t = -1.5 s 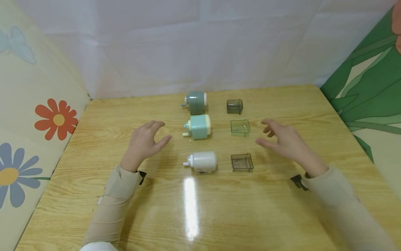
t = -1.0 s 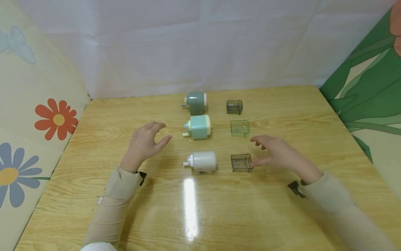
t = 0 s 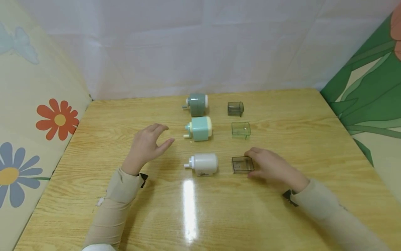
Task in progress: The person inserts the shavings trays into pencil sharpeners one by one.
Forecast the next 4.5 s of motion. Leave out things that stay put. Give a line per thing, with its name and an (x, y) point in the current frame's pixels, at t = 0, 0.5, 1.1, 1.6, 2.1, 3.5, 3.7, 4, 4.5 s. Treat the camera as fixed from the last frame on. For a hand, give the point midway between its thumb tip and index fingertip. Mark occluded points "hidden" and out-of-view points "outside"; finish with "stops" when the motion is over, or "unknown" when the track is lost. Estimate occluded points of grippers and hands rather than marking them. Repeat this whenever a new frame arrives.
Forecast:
smoky gray transparent shavings tray: (243, 165) (243, 164) (243, 164) (243, 164) (243, 164) (235, 164) (234, 164) (232, 164) (230, 164)
left hand: (179, 135) (192, 141) (210, 158) (210, 162) stops
right hand: (255, 166) (255, 166) (255, 166) (255, 167) (254, 166) (247, 167) (246, 166) (244, 166) (242, 166)

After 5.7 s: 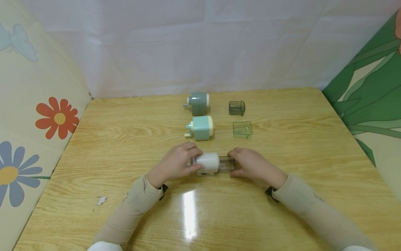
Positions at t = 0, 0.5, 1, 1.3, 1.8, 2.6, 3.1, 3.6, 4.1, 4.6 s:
right hand: (238, 166) (235, 166) (235, 167) (235, 168) (233, 168) (230, 169) (230, 170) (227, 171) (227, 173) (222, 171)

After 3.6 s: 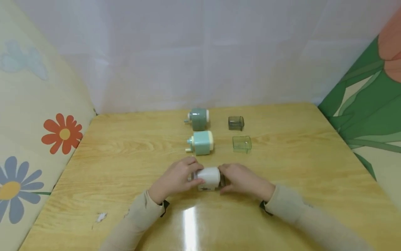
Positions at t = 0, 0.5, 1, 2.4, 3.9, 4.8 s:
left hand: (212, 176) (213, 178) (212, 178) (212, 177) (198, 139) (196, 138)
right hand: (228, 184) (227, 186) (223, 183) (221, 182) (251, 148) (254, 142)

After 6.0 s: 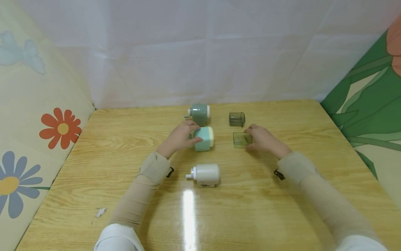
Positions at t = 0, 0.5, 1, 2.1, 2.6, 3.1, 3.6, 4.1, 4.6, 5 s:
light green transparent shavings tray: (242, 140) (239, 140) (235, 140) (226, 141) (223, 141) (220, 141) stops
right hand: (254, 139) (251, 140) (247, 140) (237, 141) (233, 142) (229, 142) (229, 142) (228, 142) (225, 142) (223, 142)

